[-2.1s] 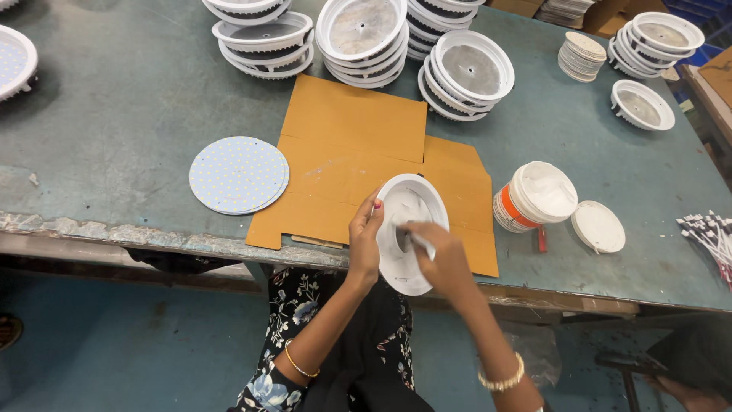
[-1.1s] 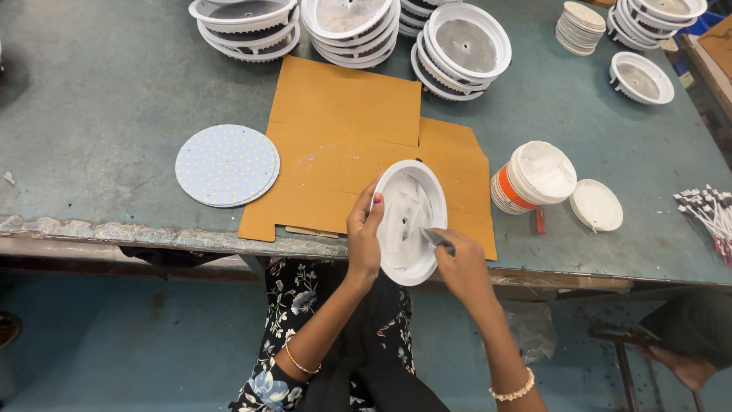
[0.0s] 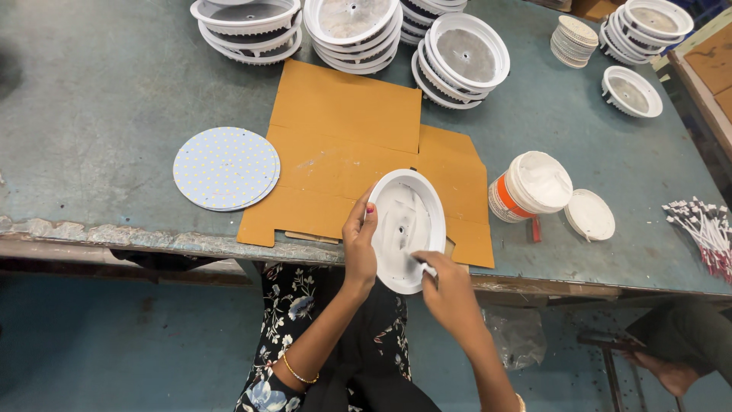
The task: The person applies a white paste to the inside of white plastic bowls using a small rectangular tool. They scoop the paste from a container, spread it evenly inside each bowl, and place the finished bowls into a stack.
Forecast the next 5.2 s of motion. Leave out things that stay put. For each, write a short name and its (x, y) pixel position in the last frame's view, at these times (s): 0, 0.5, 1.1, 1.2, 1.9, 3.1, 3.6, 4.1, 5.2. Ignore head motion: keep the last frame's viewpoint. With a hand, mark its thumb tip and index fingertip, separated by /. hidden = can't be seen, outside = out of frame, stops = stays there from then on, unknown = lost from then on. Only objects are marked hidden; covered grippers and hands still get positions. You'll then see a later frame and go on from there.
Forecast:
white plastic bowl housing: (405, 231) (413, 233) (418, 237) (419, 236) outside stops
small rectangular metal scraper: (423, 265) (428, 245) (435, 220) (440, 239) (528, 198) (683, 170) (678, 171) (703, 182) (619, 185)
round LED plate: (225, 167) (225, 167) (225, 167) (225, 167) (262, 173) (498, 142) (615, 198) (693, 210) (708, 190)
left hand: (372, 205)/(377, 186) (381, 209)/(386, 191) (385, 211)/(389, 193) (378, 205)/(385, 191) (318, 176)/(254, 136) (435, 137)/(434, 121) (503, 181)/(515, 167) (554, 182)/(571, 173) (574, 178)/(597, 171)
right hand: (430, 274)/(417, 255) (429, 250)/(421, 234) (440, 226)/(428, 210) (447, 241)/(437, 227) (540, 203)/(540, 191) (679, 176)/(695, 160) (669, 180)/(691, 161) (703, 187)/(711, 169) (620, 205)/(627, 173)

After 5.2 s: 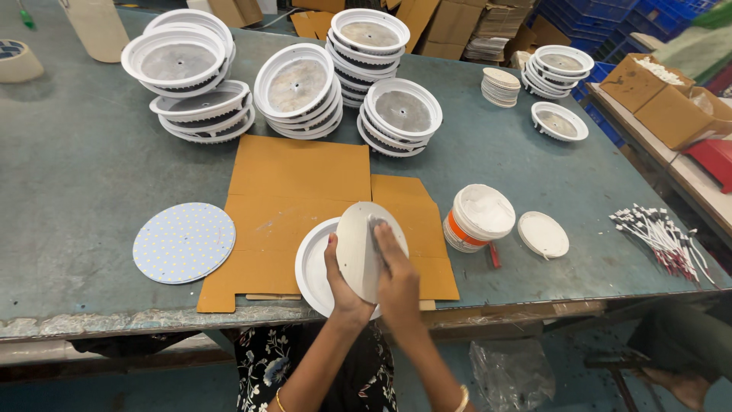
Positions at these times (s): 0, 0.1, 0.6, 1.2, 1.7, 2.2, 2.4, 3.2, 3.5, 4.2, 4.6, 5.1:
small rectangular metal scraper: (376, 238) (371, 237) (408, 241) (406, 255) (369, 281) (377, 271) (375, 283) (382, 232) (375, 266) (374, 283) (376, 281) (362, 282)
round LED plate: (369, 251) (364, 247) (370, 258) (376, 259) (361, 260) (354, 262) (350, 259) (358, 258) (352, 262) (341, 245) (331, 245) (324, 258)
left hand: (327, 239)/(364, 225) (324, 241)/(359, 226) (350, 265)/(369, 232) (375, 263)/(380, 232) (335, 240)/(370, 242) (322, 238)/(360, 235) (319, 237)/(352, 228) (322, 241)/(359, 234) (314, 239)/(349, 228) (330, 250)/(349, 223) (329, 256)/(343, 219) (316, 258)/(338, 229)
right hand: (383, 258)/(379, 226) (379, 268)/(372, 236) (410, 236)/(403, 239) (395, 258)/(398, 241) (382, 290)/(372, 277) (394, 284)/(379, 265) (394, 292)/(382, 272) (392, 243)/(382, 227) (397, 282)/(376, 262) (367, 281)/(368, 275) (370, 281)/(371, 277) (355, 285)/(355, 273)

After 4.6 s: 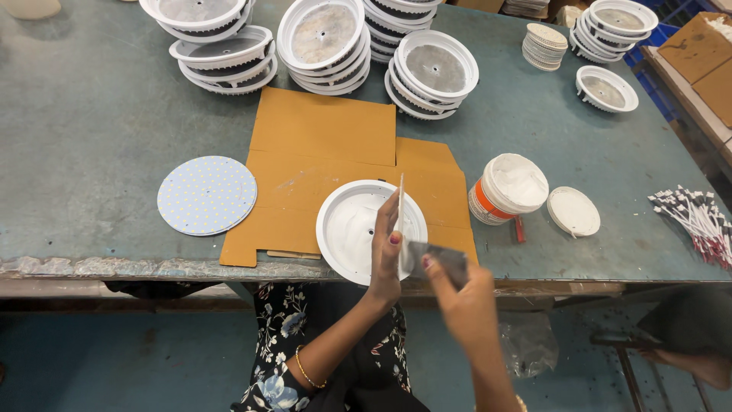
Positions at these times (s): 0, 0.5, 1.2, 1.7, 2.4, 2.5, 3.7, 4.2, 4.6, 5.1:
white plastic bowl housing: (366, 232) (366, 232) (366, 232) (366, 232) (366, 232) (366, 232) (366, 232) (366, 232) (370, 203) (209, 154)
small rectangular metal scraper: (433, 261) (414, 260) (379, 286) (382, 234) (384, 232) (377, 254) (438, 215) (446, 210) (448, 200) (435, 193)
round LED plate: (400, 223) (386, 239) (364, 233) (363, 244) (352, 220) (355, 214) (336, 155) (365, 204) (369, 187) (196, 143)
left hand: (391, 234)/(398, 192) (372, 234)/(391, 202) (340, 204)/(387, 202) (342, 211)/(381, 207) (330, 203)/(370, 195) (332, 204)/(367, 195) (338, 189)/(352, 164) (396, 235)/(388, 200) (337, 219)/(324, 202) (175, 195)/(177, 190)
right hand: (428, 261)/(427, 256) (408, 264)/(407, 250) (389, 287)/(369, 263) (396, 242)/(380, 218) (390, 238)/(381, 220) (386, 262)/(375, 242) (435, 218)/(434, 206) (446, 211)/(446, 204) (446, 202)/(447, 195) (432, 195)/(437, 187)

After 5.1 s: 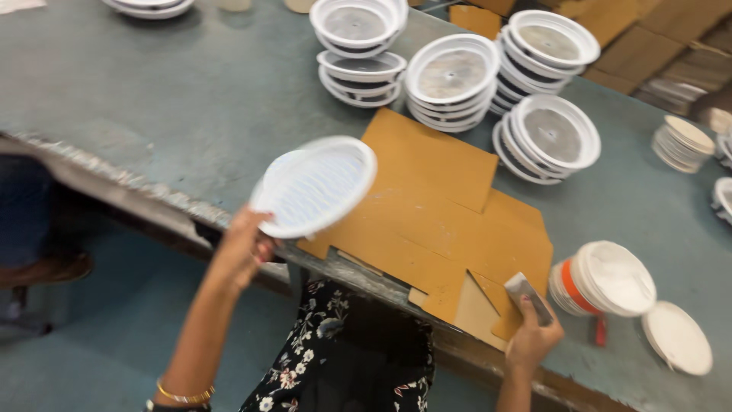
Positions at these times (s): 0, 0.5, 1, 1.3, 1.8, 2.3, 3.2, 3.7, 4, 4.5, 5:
white plastic bowl housing: (313, 187) (189, 99) (202, 49) (202, 49) (202, 49) hidden hidden hidden hidden hidden hidden
small rectangular metal scraper: (527, 298) (516, 266) (529, 260) (525, 255) (514, 263) (517, 253) (565, 242) (573, 240) (570, 239) (586, 231) (474, 197)
round LED plate: (313, 188) (195, 100) (222, 49) (222, 49) (222, 49) hidden hidden hidden hidden hidden hidden
white plastic bowl housing: (355, 22) (355, 22) (355, 22) (416, 40) (418, 40) (422, 207) (426, 212) (421, 201) (426, 201) stops
left hand: (269, 216)/(272, 210) (180, 115)/(147, 120) (376, 79)/(348, 61) (411, 66)/(391, 50) (391, 63)/(378, 50) (377, 232)/(379, 219) (368, 208)/(370, 197) (366, 201)/(370, 191) (370, 202)/(374, 192) (374, 195)/(378, 189) (400, 172)/(407, 178)
right hand: (524, 299)/(532, 292) (514, 268)/(518, 262) (527, 261)/(531, 256) (523, 256)/(527, 252) (512, 264)/(515, 259) (520, 264)/(525, 253) (563, 255)/(570, 235) (567, 240)/(578, 224) (566, 239)/(581, 224) (586, 230)/(604, 225) (480, 200)/(477, 190)

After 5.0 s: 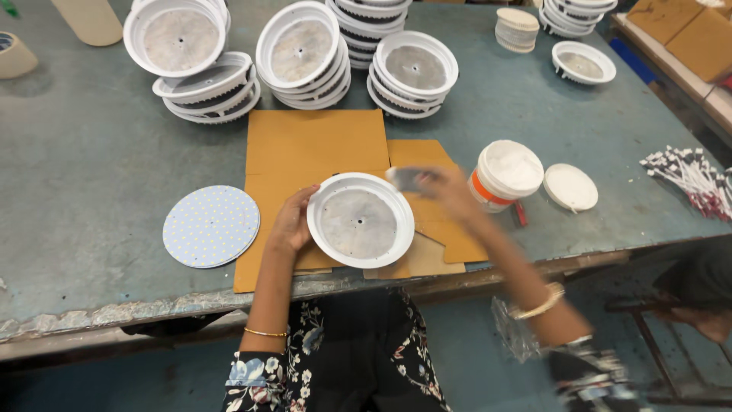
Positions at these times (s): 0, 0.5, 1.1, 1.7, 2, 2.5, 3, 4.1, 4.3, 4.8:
small rectangular metal scraper: (409, 180) (372, 209) (409, 221) (398, 242) (379, 272) (410, 229) (413, 282) (413, 230) (396, 234) (410, 223)
white plastic bowl housing: (360, 221) (358, 220) (383, 255) (390, 250) (389, 243) (397, 244) (400, 246) (391, 259) stops
left hand: (316, 187)/(327, 187) (326, 192)/(332, 176) (366, 242)/(353, 209) (374, 227)/(371, 200) (363, 208)/(368, 190) (371, 209)/(371, 191) (385, 231)/(376, 206) (364, 245)/(356, 219) (366, 246)/(356, 219) (360, 247)/(353, 220)
right hand: (418, 181)/(408, 170) (385, 237)/(372, 220) (414, 219)/(410, 222) (389, 246)/(380, 227) (399, 287)/(374, 274) (426, 242)/(412, 227) (408, 282)/(405, 270) (419, 238)/(408, 223) (405, 244)/(400, 227) (403, 224)/(407, 230)

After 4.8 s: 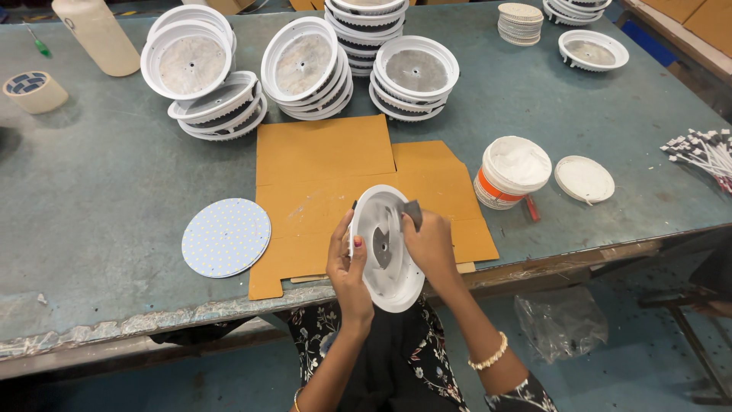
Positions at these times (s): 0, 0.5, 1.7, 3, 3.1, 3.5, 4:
small rectangular metal scraper: (411, 214) (380, 264) (391, 230) (391, 276) (380, 270) (396, 219) (432, 218)
white plastic bowl housing: (387, 248) (393, 244) (383, 242) (385, 242) (385, 242) (380, 241) (373, 229)
left hand: (358, 237)/(352, 213) (364, 222)/(364, 201) (358, 217)/(352, 196) (356, 224)/(349, 202) (357, 225)/(348, 202) (347, 215)/(343, 194) (332, 198)/(332, 183)
right hand: (403, 215)/(408, 221) (393, 278)/(371, 252) (401, 236)/(387, 221) (389, 277)/(393, 280) (382, 271)/(379, 268) (403, 220)/(394, 209) (431, 220)/(429, 207)

